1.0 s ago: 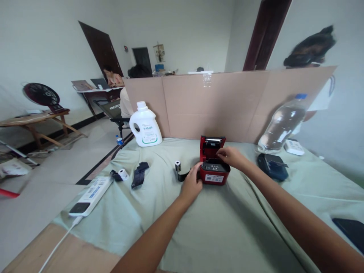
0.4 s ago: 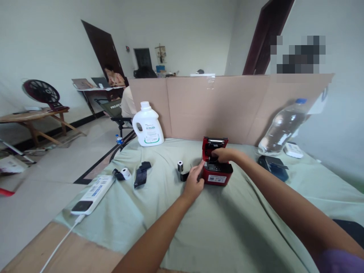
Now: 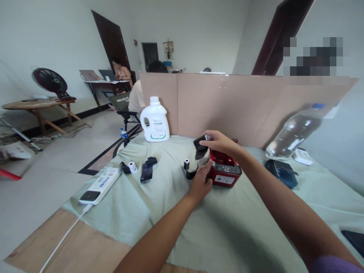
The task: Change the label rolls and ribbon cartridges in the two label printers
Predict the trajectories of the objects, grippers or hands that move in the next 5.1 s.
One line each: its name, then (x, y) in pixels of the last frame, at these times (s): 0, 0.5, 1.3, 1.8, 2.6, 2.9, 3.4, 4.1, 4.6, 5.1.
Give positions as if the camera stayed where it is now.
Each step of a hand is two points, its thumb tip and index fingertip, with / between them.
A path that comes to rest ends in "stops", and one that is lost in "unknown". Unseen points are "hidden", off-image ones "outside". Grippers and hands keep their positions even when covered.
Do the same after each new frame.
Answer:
small paper roll with short black strip: (201, 145) (169, 164) stops
paper roll with long dark blue strip: (151, 163) (151, 163) (152, 150) (209, 145) (233, 141) (231, 141) (226, 139) (235, 146) (230, 144) (231, 143)
left hand: (208, 181)/(213, 160) (213, 172)/(215, 161) (214, 176)/(214, 160) (213, 179)/(222, 171) (233, 145)/(233, 135) (231, 145)/(230, 133) (226, 144)/(225, 131) (233, 148)/(243, 133) (235, 147)/(235, 133) (230, 140)/(225, 135)
right hand: (200, 142)/(201, 143) (168, 163)/(168, 159) (154, 153)/(153, 153) (214, 151)/(208, 140) (236, 146)/(232, 138) (237, 143)/(231, 138) (236, 142)/(235, 134) (238, 140)/(235, 137) (237, 145)/(236, 134) (238, 140)/(233, 138)

